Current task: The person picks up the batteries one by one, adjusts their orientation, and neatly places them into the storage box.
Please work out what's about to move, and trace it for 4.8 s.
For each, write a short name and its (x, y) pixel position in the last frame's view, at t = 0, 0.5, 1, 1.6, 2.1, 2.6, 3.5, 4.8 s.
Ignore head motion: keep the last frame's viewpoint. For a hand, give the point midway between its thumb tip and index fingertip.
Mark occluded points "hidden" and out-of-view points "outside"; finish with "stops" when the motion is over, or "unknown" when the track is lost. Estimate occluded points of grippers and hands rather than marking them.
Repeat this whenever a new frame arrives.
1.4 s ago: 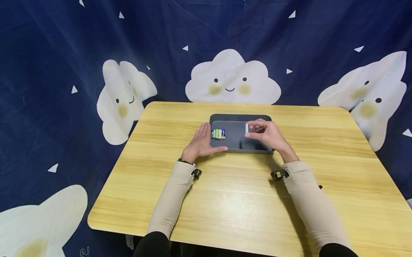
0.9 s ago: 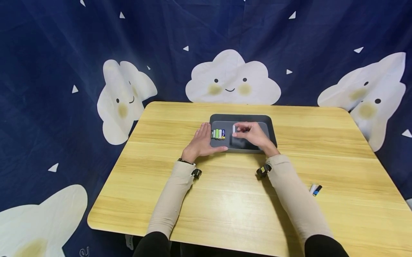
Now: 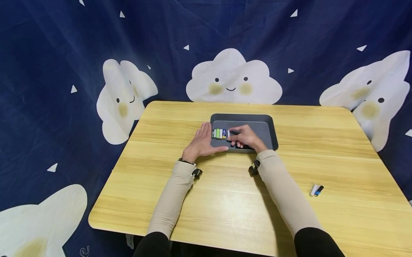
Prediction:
right hand: (227, 134) (225, 134) (225, 134) (226, 134) (247, 124) (290, 136) (320, 189) (320, 187)

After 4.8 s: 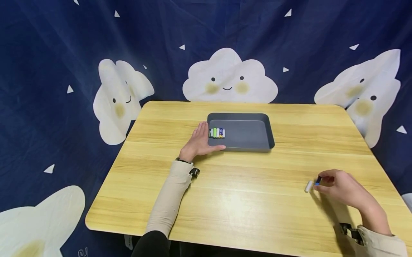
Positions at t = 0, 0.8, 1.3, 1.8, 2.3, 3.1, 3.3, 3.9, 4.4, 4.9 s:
blue and black battery: (318, 181) (293, 149) (273, 138) (252, 129) (238, 128) (229, 133) stops
right hand: (316, 184) (292, 150) (272, 138) (252, 129) (236, 127) (227, 132) (226, 133) (225, 134) (224, 134) (236, 124)

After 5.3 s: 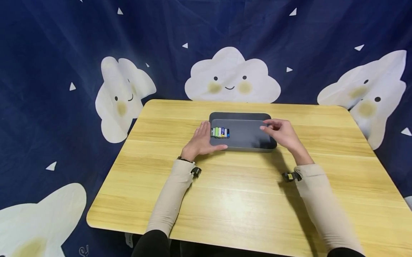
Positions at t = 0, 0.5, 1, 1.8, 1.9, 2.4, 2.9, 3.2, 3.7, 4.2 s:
white battery: (311, 187) (311, 187) (311, 187) (310, 186) (310, 186) (303, 182) (295, 167) (287, 158) (269, 142) (252, 128)
right hand: (261, 125) (298, 144) (309, 174) (309, 191) (308, 190) (301, 185) (294, 170) (286, 161) (269, 145) (252, 131)

